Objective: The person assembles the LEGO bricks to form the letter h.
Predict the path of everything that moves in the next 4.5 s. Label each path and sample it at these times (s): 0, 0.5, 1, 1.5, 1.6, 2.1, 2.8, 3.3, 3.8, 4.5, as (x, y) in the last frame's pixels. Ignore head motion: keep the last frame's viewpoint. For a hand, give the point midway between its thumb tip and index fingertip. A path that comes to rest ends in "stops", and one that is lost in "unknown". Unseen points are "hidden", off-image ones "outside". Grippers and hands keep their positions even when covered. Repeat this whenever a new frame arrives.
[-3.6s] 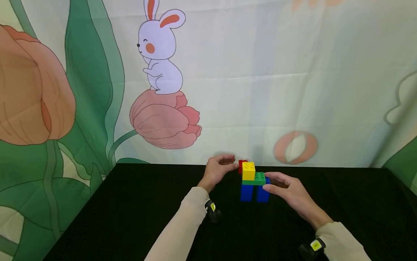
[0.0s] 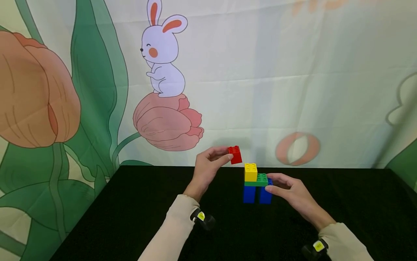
red LEGO brick: (235, 155) (240, 155) (247, 158) (251, 160) stops
left hand: (229, 150) (233, 150) (239, 152) (243, 155) (243, 155) stops

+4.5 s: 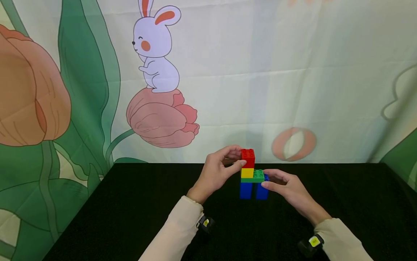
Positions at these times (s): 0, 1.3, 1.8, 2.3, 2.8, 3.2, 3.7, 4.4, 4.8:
red LEGO brick: (248, 159) (247, 158) (247, 158) (247, 157) (245, 154) (244, 148) (240, 146) (239, 149) (238, 150)
blue, green and yellow LEGO assembly: (252, 182) (252, 182) (252, 182) (252, 181) (251, 179) (249, 176) (247, 173) stops
left hand: (242, 153) (240, 163) (239, 170) (239, 173) (238, 171) (237, 169) (234, 167) (233, 169) (233, 171)

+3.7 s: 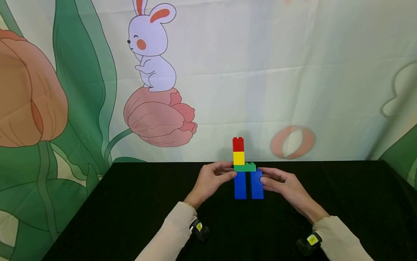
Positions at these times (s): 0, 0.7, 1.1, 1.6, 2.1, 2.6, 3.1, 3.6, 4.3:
red LEGO brick: (238, 144) (237, 147) (236, 149) (236, 152) (236, 155) (236, 157) (235, 158) stops
left hand: (233, 166) (231, 168) (232, 170) (231, 172) (231, 173) stops

